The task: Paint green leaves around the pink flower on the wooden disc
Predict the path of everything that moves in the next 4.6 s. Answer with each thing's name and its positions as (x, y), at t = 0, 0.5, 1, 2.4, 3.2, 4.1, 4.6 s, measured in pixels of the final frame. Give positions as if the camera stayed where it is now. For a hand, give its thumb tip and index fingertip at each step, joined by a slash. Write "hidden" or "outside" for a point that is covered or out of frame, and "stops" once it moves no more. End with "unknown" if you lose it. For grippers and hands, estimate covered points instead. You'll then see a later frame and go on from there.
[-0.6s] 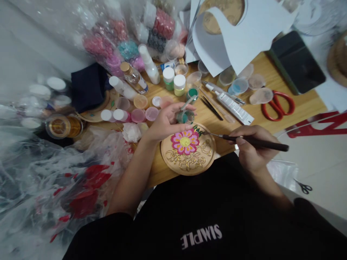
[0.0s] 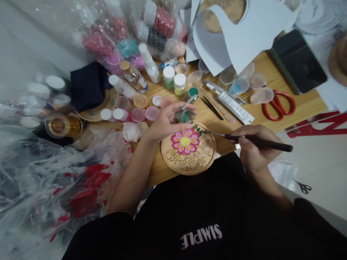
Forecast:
dark-handled palette knife: (247, 140) (246, 140) (243, 139) (249, 140) (235, 130) (228, 117) (240, 131)
right hand: (238, 136)/(233, 135) (236, 136)/(232, 135) (233, 135)/(230, 136) (240, 134)/(238, 134) (222, 128)/(220, 125) (226, 117)/(225, 115) (236, 128)/(234, 128)

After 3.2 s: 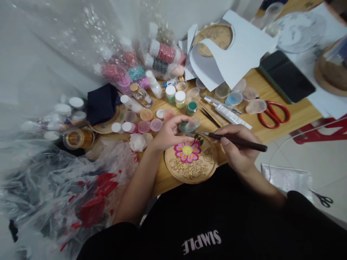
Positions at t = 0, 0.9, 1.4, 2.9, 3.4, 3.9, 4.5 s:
dark-handled palette knife: (231, 139) (225, 127) (238, 139) (237, 142) stops
right hand: (220, 138)/(217, 135) (223, 127)/(222, 126) (234, 137)/(231, 137) (230, 140)/(228, 139) stops

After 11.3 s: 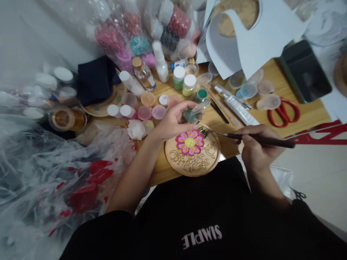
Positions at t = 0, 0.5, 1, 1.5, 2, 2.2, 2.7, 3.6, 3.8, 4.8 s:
dark-handled palette knife: (249, 139) (242, 128) (238, 120) (238, 120) (245, 123) (248, 125) (249, 136) (247, 137) (246, 132) (239, 127)
right hand: (241, 133)/(240, 134) (230, 127)/(228, 123) (229, 120)/(228, 117) (234, 120)/(233, 118) (238, 121)/(238, 119) (244, 124)/(244, 121) (242, 134)/(240, 133) (237, 134)/(235, 134) (233, 130)/(230, 131) (223, 126)/(221, 131)

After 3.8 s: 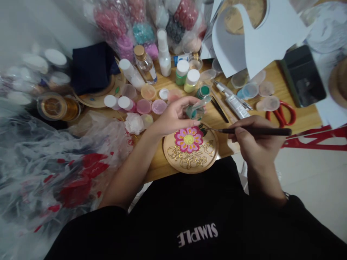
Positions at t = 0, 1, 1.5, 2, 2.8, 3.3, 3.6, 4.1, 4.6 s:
dark-handled palette knife: (246, 131) (241, 125) (244, 127) (248, 134) (246, 136) (245, 137) (243, 136) (243, 137) (245, 138)
right hand: (234, 129)/(230, 129) (225, 124)/(222, 129) (228, 125)/(225, 130) (232, 131)/(229, 133) (234, 133)/(228, 135) (233, 134)/(228, 135) (230, 132)/(227, 134) (230, 132)/(227, 133) (232, 134)/(229, 135)

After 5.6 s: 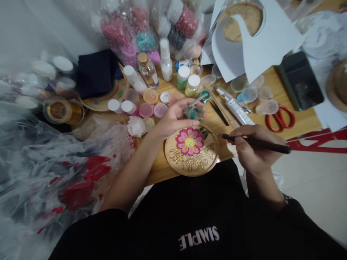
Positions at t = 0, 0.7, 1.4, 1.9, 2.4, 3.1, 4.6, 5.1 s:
dark-handled palette knife: (247, 142) (240, 128) (238, 120) (235, 122) (232, 118) (240, 123) (245, 138) (243, 138)
right hand: (234, 137)/(229, 138) (230, 125)/(230, 123) (234, 120)/(233, 117) (226, 121)/(227, 119) (230, 119)/(230, 116) (232, 121)/(231, 120) (240, 136)/(239, 135) (239, 136)/(239, 135)

